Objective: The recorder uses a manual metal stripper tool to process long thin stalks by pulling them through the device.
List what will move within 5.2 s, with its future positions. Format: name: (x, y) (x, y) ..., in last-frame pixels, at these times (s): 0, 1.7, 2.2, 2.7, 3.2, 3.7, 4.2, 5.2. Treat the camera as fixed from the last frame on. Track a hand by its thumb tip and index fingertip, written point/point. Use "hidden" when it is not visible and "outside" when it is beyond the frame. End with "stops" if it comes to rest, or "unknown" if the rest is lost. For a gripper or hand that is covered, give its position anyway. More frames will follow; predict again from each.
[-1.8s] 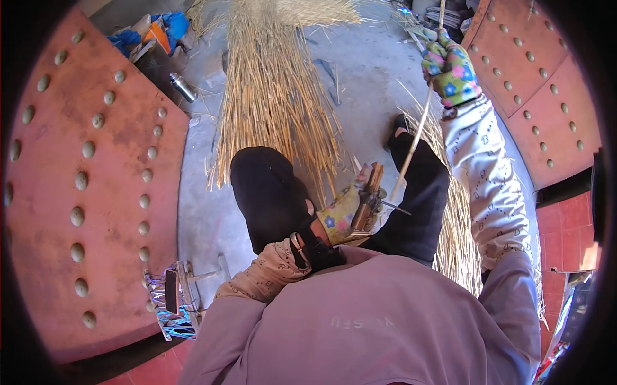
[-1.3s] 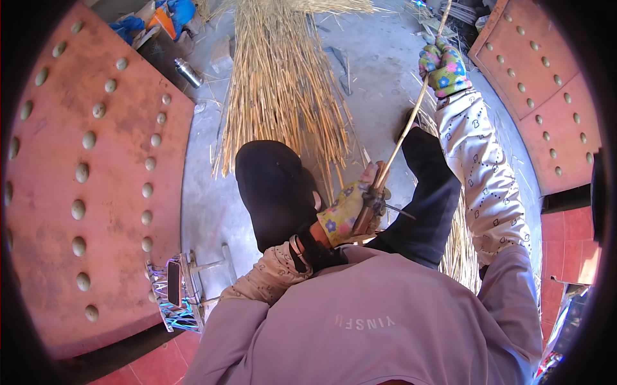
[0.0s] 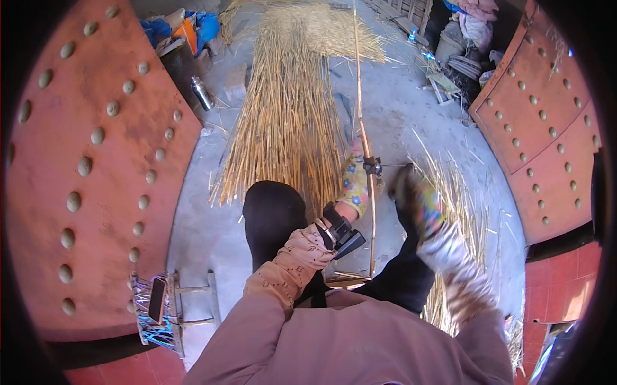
wood and metal stripper tool: (370, 166) (342, 163) (384, 189) (405, 205) (364, 164) (360, 170) (328, 161) (354, 241)
long thin stalk: (362, 125) (350, 184) (375, 173) (409, 240) hidden hidden hidden hidden
long thin stalk: hidden hidden hidden hidden hidden hidden (355, 179) (375, 172)
left hand: (355, 143)/(371, 164) (329, 157)/(342, 162) (368, 172)/(379, 186) (392, 185)/(403, 200) (356, 144)/(366, 154) (359, 149)/(360, 161) (311, 139)/(330, 159) (355, 212)/(369, 226)
right hand: (402, 175)/(396, 175) (405, 292)/(399, 297) (406, 251)/(398, 261) (414, 275)/(411, 266) (464, 299)/(469, 290) (372, 227)/(358, 214) (356, 212)/(355, 211) (388, 137)/(379, 141)

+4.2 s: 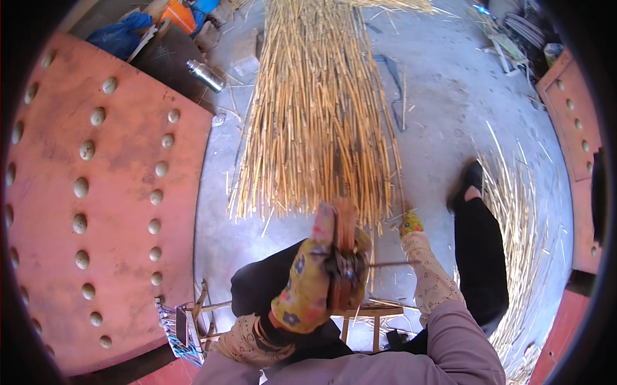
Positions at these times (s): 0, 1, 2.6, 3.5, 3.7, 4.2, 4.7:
wood and metal stripper tool: (345, 262) (374, 346) (385, 178) (405, 234) (396, 216) (422, 247) (284, 173)
long thin stalk: (398, 173) (429, 229) (377, 187) (387, 222) (379, 221) (416, 254) hidden
left hand: (311, 218)/(351, 245) (381, 327)/(400, 327) (351, 187)/(381, 194) (382, 223)/(406, 223) (346, 204)/(372, 206) (390, 233)/(391, 223) (241, 164)/(274, 168)
right hand: (397, 218)/(396, 215) (460, 176)/(445, 185) (447, 369)/(442, 367) (439, 343)/(427, 337) (422, 342)/(412, 339) (434, 334)/(421, 331) (477, 356)/(476, 351)

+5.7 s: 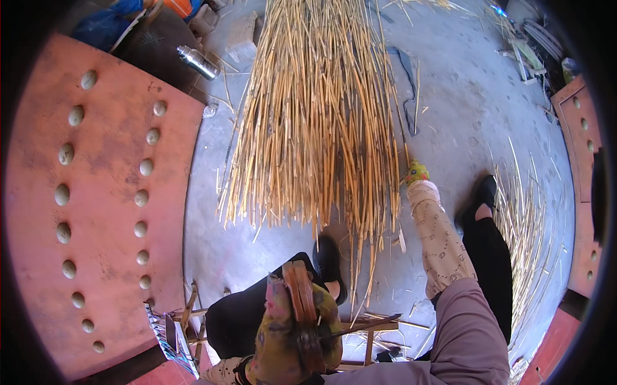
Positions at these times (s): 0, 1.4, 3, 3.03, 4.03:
wood and metal stripper tool: (307, 327) outside (361, 246) (370, 256) (276, 282)
long thin stalk: (401, 120) (510, 328) (375, 300) (383, 304) (457, 348)
left hand: (268, 284)/(312, 315) outside (324, 247)/(364, 246) (330, 253)/(370, 252) (191, 266)/(262, 271)

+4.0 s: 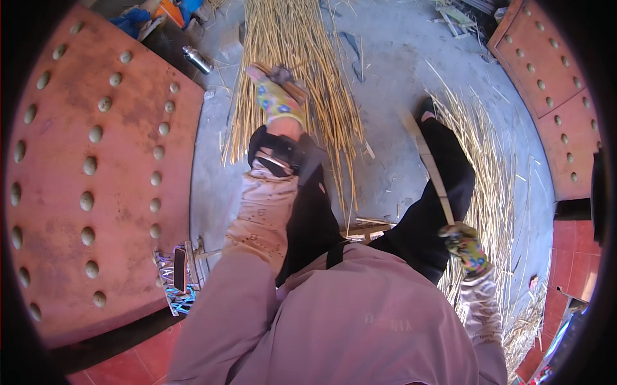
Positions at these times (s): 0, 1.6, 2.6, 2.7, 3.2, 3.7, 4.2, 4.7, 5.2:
wood and metal stripper tool: (281, 78) (304, 104) (334, 196) (334, 199) (364, 188) (360, 101) (361, 83) (389, 112) (400, 104)
long thin stalk: hidden (345, 138) (323, 112) (324, 112) (357, 72) (329, 47) (341, 61) (400, 132) (443, 207)
left hand: (246, 69)/(275, 73) (281, 87)/(309, 98) (317, 166)/(334, 185) (315, 165)/(333, 183) (350, 154)/(367, 175) (336, 81)/(361, 101) (331, 93)/(336, 87) (376, 103)/(376, 98) (459, 102)/(454, 104)
right hand: (459, 235)/(447, 233) (346, 160)/(346, 161) (324, 83)/(314, 92) (327, 90)/(317, 99) (358, 53)/(353, 59) (407, 79)/(400, 73) (422, 210)/(417, 222) (403, 167)/(398, 160) (448, 269)/(447, 269)

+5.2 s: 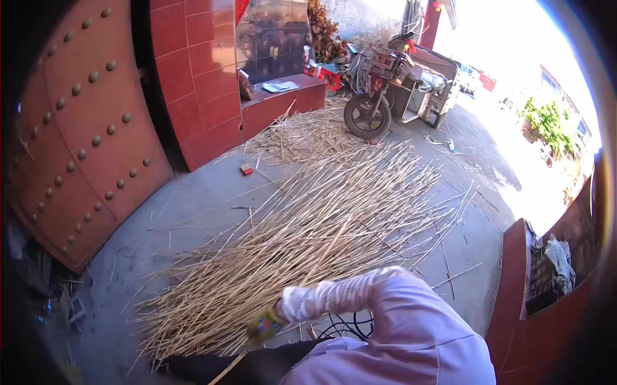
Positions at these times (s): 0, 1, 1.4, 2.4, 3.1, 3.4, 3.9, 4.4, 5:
wood and metal stripper tool: outside outside (186, 384) outside hidden outside outside outside outside
long thin stalk: (229, 367) (189, 383) outside outside hidden hidden hidden hidden hidden
left hand: (146, 378)/(148, 373) outside outside outside unknown
right hand: (276, 324)/(276, 324) (256, 370)/(254, 373) (219, 378)/(229, 383) (284, 331)/(289, 335) (223, 291)/(212, 287) outside outside outside outside

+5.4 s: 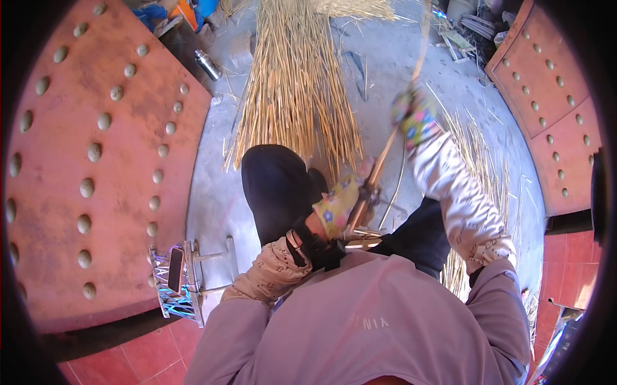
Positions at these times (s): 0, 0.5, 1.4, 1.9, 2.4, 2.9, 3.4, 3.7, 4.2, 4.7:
wood and metal stripper tool: (367, 195) (375, 128) (333, 107) (382, 138) (284, 94) (307, 104) (305, 111) (333, 130) (363, 195) (347, 196)
long thin stalk: (406, 106) (354, 66) (311, 92) (367, 122) (441, 200) hidden hidden hidden hidden hidden
long thin stalk: hidden hidden hidden hidden hidden hidden (356, 122) (352, 92) (365, 120) (339, 119)
left hand: (371, 164)/(380, 192) (354, 107)/(375, 124) (307, 92)/(333, 97) (354, 124)/(373, 134) (257, 84)/(280, 87) (295, 93)/(312, 104) (286, 96)/(311, 110) (316, 110)/(336, 131) (352, 167)/(369, 189) (334, 168)/(350, 188)
right hand: (416, 86)/(409, 94) (393, 162)/(382, 167) (414, 200)/(409, 202) (401, 184)/(392, 181) (472, 269)/(469, 264) (395, 156)/(392, 152) (366, 179)/(367, 179) (370, 144)/(362, 146) (363, 101)/(351, 103) (342, 103)/(335, 111)

